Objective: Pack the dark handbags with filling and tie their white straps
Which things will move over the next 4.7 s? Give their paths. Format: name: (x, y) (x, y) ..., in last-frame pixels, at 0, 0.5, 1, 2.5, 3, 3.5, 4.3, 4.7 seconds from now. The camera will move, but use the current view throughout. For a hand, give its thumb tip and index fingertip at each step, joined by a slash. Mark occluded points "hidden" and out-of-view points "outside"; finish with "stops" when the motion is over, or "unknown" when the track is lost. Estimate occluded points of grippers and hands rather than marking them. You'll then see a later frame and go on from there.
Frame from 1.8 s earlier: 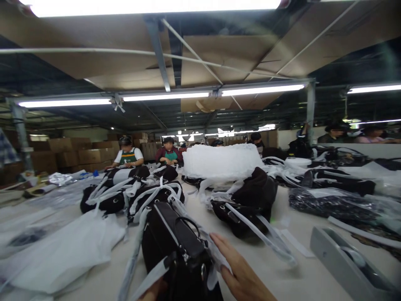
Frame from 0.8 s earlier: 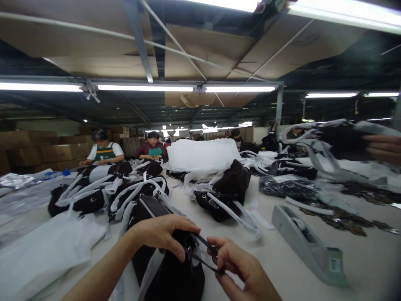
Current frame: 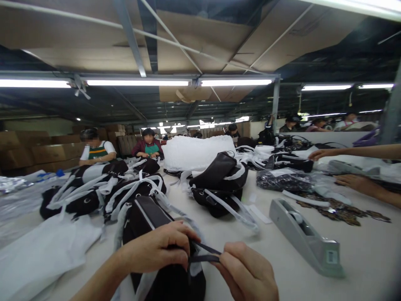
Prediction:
black handbag with white-wrapped straps: (159, 249) (161, 251) (163, 249) hidden hidden (133, 236) (125, 239) (122, 234)
small white wrapping sleeve: (259, 214) (259, 214) (259, 214) (254, 208) (251, 198) (223, 228) hidden hidden
left hand: (197, 264)/(189, 276) (198, 269)/(187, 272) (201, 255)/(190, 259) unknown
right hand: (216, 259)/(215, 265) (224, 263)/(218, 276) (225, 224)/(216, 221) (249, 210)/(252, 210) (253, 201)/(255, 210) (228, 232)/(232, 238) (202, 238)/(188, 222) (190, 257)/(183, 245)

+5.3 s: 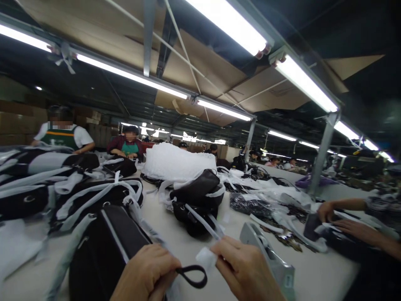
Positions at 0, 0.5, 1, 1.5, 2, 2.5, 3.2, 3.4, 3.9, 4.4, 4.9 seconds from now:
small white wrapping sleeve: (207, 258) (213, 269) (219, 282) (221, 283) (227, 272) (225, 271) (218, 274) (216, 276) (203, 275) (189, 268) (186, 266)
left hand: (176, 268)/(182, 277) (179, 268)/(184, 277) (178, 273)/(181, 285) (177, 276)/(180, 288) (177, 271)/(183, 281) (176, 271)/(183, 283) (176, 273)/(182, 285) (175, 274)/(182, 286) (175, 278)/(181, 290) outside/(175, 258) (164, 280)/(181, 265)
right hand: (215, 254)/(215, 266) (215, 273)/(226, 288) (228, 292)/outside (228, 290)/(234, 297) (226, 271)/(219, 274) (219, 269)/(217, 273) (217, 278)/(210, 275) (216, 281)/(211, 287) (208, 282)/(200, 275) (190, 267)/(182, 273) (193, 276)/(188, 277)

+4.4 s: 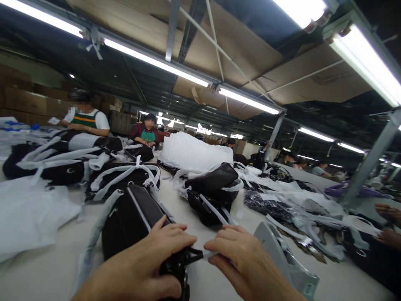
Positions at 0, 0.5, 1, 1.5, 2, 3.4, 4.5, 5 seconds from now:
black handbag with white-wrapped straps: (138, 234) (142, 235) (144, 236) (139, 239) (119, 236) (153, 241) (152, 240) (155, 238)
small white wrapping sleeve: (211, 253) (205, 250) (200, 254) (157, 286) (97, 284) outside outside (38, 269)
left hand: (174, 288)/(197, 241) (185, 258)/(201, 249) (189, 257)/(201, 253) (142, 274)/(153, 280) (96, 271)/(95, 247) (64, 294)/(65, 284) (72, 269)/(70, 258) (72, 258)/(66, 253)
right hand: (211, 252)/(204, 256) (213, 261)/(208, 260) (200, 264)/(189, 203) (166, 257)/(146, 233) (98, 289)/(85, 205) (87, 283)/(63, 287) (95, 260)/(79, 256) (93, 253)/(81, 251)

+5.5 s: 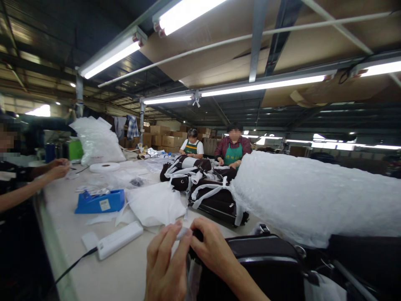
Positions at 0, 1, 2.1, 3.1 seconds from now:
black handbag with white-wrapped straps: (247, 270) (244, 286) stops
small white wrapping sleeve: (182, 233) (189, 235) (187, 239) hidden
left hand: (178, 245)/(187, 232) (188, 242)/(182, 239) (185, 251)/(184, 246) (187, 243)/(186, 253)
right hand: (194, 236)/(192, 239) (194, 238)/(194, 240) (194, 239)/(192, 242) (195, 249)/(194, 249)

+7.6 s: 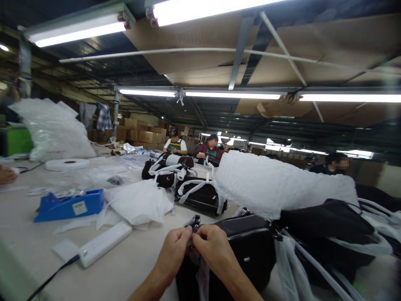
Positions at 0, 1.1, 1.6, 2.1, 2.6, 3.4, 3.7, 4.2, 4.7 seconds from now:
black handbag with white-wrapped straps: (229, 255) (232, 262) (231, 262) (230, 266) (227, 269) (226, 264) (226, 263) (228, 260) (227, 253)
small white wrapping sleeve: (190, 236) (185, 229) (187, 229) (184, 236) (183, 237) (181, 230) (183, 228) (181, 229) (184, 235)
left hand: (193, 224)/(191, 245) (186, 236)/(187, 228) (185, 230)/(185, 239) (193, 240)/(179, 238) (191, 238)/(176, 234) (189, 237)/(177, 233) (190, 233)/(177, 234) (189, 239)/(179, 240) (185, 237)/(181, 237)
right hand: (197, 237)/(195, 250) (194, 235)/(192, 249) (192, 237)/(188, 245) (189, 244)/(195, 234) (201, 258)/(203, 252) (186, 238)/(185, 239) (185, 230)/(185, 238) (186, 229)/(182, 225) (185, 232)/(184, 224)

